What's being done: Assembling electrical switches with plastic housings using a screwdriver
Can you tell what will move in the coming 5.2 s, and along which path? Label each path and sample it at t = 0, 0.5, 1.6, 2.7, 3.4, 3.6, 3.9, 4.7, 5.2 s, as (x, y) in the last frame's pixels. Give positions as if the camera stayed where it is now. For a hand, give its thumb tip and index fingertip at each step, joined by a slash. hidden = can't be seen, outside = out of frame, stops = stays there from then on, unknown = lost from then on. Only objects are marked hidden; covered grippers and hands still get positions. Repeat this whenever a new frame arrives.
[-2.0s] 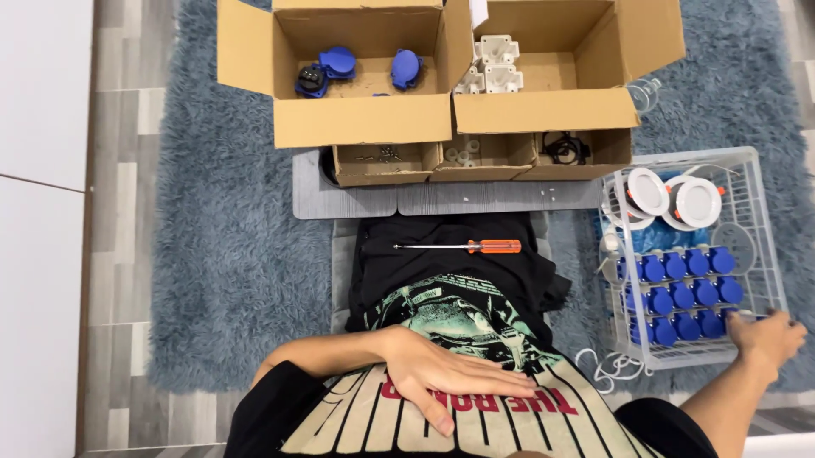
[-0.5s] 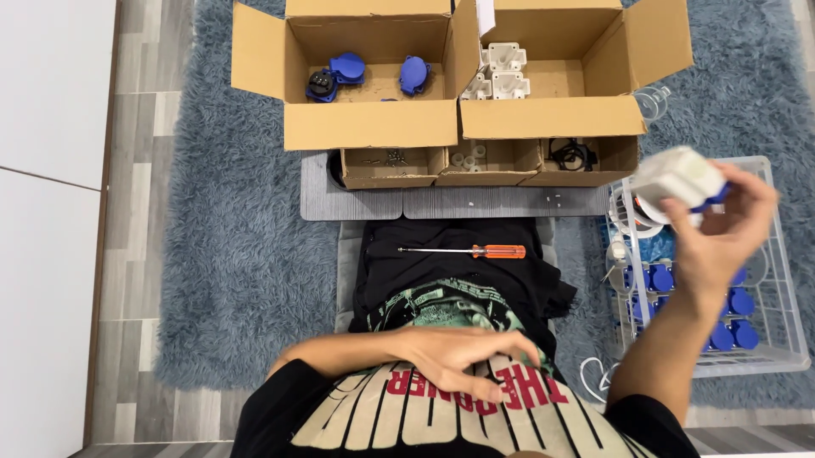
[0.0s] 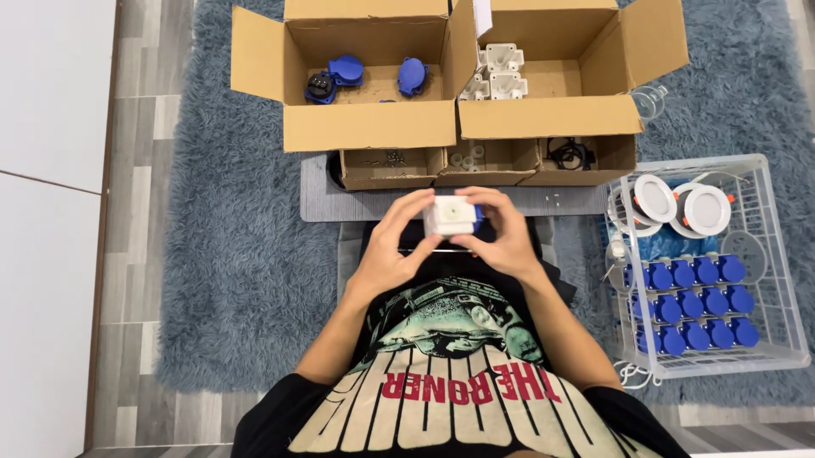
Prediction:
white switch housing with blue cap: (453, 215) (431, 208) (429, 208) (430, 207) (434, 207) (438, 213) (433, 204) stops
small translucent white plug: (453, 210) (423, 203) (421, 203) (423, 202) (431, 203) (480, 161) hidden hidden hidden
left hand: (439, 237)/(436, 198) (423, 213)/(430, 196) (428, 208)/(421, 198) (439, 203)/(425, 195) (456, 199)/(456, 191) (489, 169)/(479, 165) (525, 308)/(539, 285) (514, 372)/(517, 365) (452, 225)/(450, 203)
right hand: (450, 239)/(468, 201) (428, 224)/(438, 196) (426, 222)/(436, 193) (426, 222)/(436, 192) (429, 220)/(441, 192) (427, 222)/(440, 195) (431, 220)/(443, 192) (429, 236)/(446, 189) (497, 246)/(497, 234)

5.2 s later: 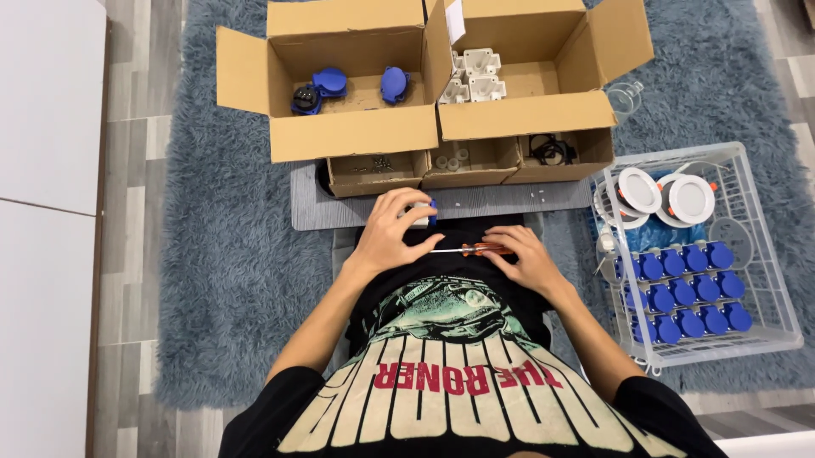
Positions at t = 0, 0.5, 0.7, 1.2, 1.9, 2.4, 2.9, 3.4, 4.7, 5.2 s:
orange-handled screwdriver: (466, 249) (488, 242) (508, 235) (512, 225) (510, 227) (508, 224) (508, 221) (508, 223) (518, 224) (527, 221)
left hand: (439, 233)/(435, 211) (430, 219)/(430, 196) (431, 220)/(430, 195) (430, 221)/(430, 196) (431, 221)/(428, 197) (430, 220)/(429, 197) (425, 222)/(428, 198) (425, 223)/(427, 200) (431, 226)/(431, 201) (435, 218)/(433, 196)
right hand: (487, 252)/(485, 239) (509, 247)/(507, 236) (539, 229)/(533, 222) (544, 224)/(538, 216) (543, 219)/(533, 224) (522, 238)/(526, 214) (529, 227)/(533, 210) (529, 221)/(530, 208) (542, 218)/(536, 213) (553, 217)/(548, 212)

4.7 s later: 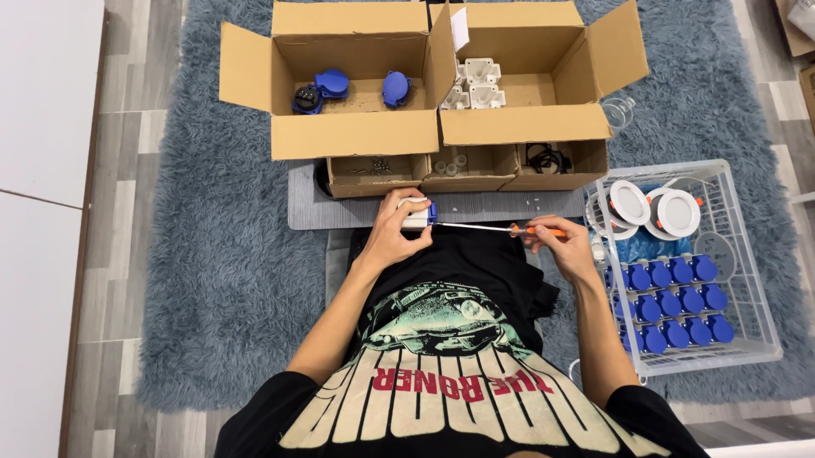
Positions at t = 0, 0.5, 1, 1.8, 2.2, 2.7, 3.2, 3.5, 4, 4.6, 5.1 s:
left hand: (429, 229)/(430, 204) (434, 221)/(433, 199) (420, 198)/(423, 196) (431, 232)/(429, 197) (423, 228)/(428, 191) (421, 227)/(427, 203) (422, 233)/(425, 222) (430, 231)/(425, 223) (428, 227)/(423, 223) (429, 225)/(424, 222) (430, 224)/(426, 217)
right hand: (537, 225)/(531, 220) (547, 224)/(542, 220) (548, 223)/(543, 218) (549, 224)/(544, 213) (550, 220)/(541, 213) (554, 220)/(544, 216) (550, 223)/(540, 218) (546, 225)/(538, 221) stops

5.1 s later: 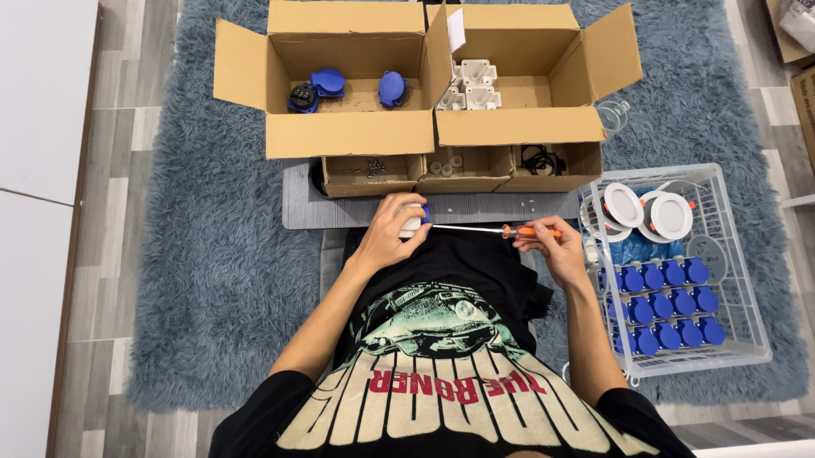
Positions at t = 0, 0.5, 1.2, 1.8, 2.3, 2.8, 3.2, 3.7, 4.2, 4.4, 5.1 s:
right hand: (538, 223)/(528, 221) (539, 226)/(530, 222) (535, 228)/(525, 232) (535, 226)/(519, 227) (527, 229)/(519, 222) (523, 231)/(522, 218) (521, 229)/(521, 217) (526, 224)/(518, 224) (523, 241)/(525, 227) (517, 238)/(519, 223) (533, 231)/(530, 225)

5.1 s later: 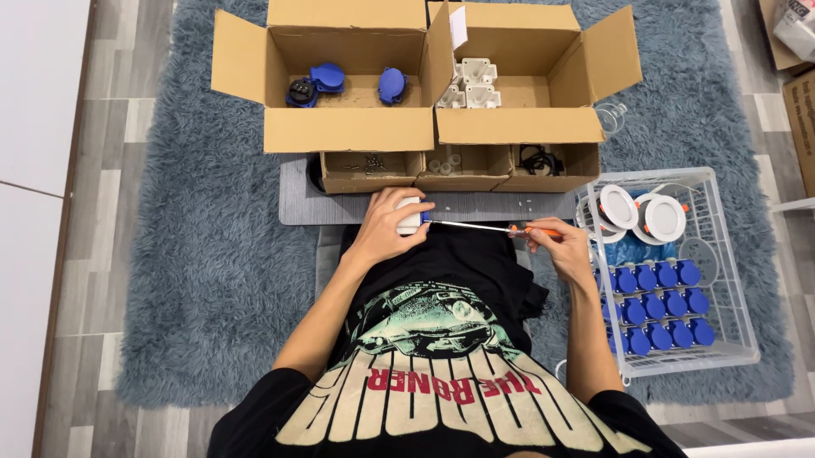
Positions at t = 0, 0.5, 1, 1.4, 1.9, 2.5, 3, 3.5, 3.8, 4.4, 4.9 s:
left hand: (427, 226)/(433, 207) (410, 201)/(413, 200) (419, 219)/(418, 199) (422, 234)/(425, 193) (424, 232)/(427, 211) (428, 224)/(424, 218) stops
right hand: (530, 230)/(528, 224) (541, 224)/(536, 219) (544, 227)/(540, 213) (551, 222)/(541, 211) (554, 222)/(542, 215) (549, 225)/(537, 218) (544, 226)/(532, 220) (525, 238)/(525, 226) (535, 222)/(518, 222) (518, 235)/(520, 218) (535, 226)/(526, 226)

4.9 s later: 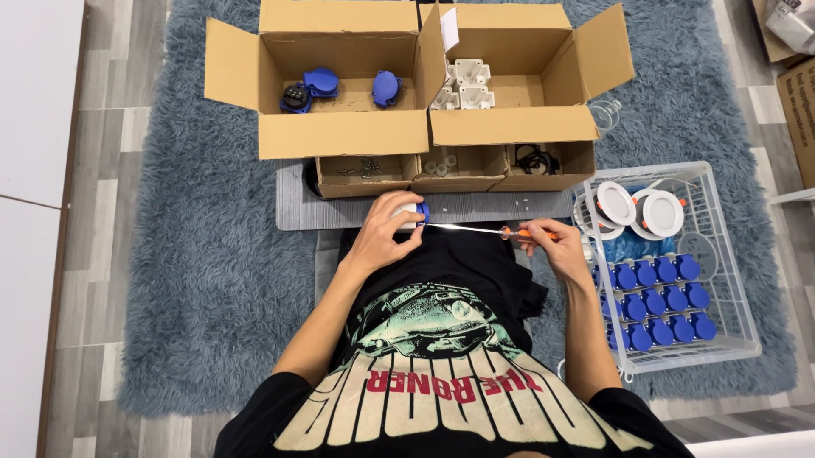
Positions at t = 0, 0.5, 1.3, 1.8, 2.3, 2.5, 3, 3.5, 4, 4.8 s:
left hand: (420, 226)/(422, 218) (425, 219)/(427, 216) (415, 215)/(408, 203) (420, 225)/(419, 192) (423, 230)/(424, 216) stops
right hand: (531, 225)/(522, 225) (540, 222)/(530, 220) (541, 227)/(536, 215) (547, 219)/(538, 210) (544, 220)/(535, 216) (542, 222)/(533, 218) (538, 227)/(531, 221) (538, 225)/(520, 227) (531, 221)/(514, 221) (534, 232)/(529, 225)

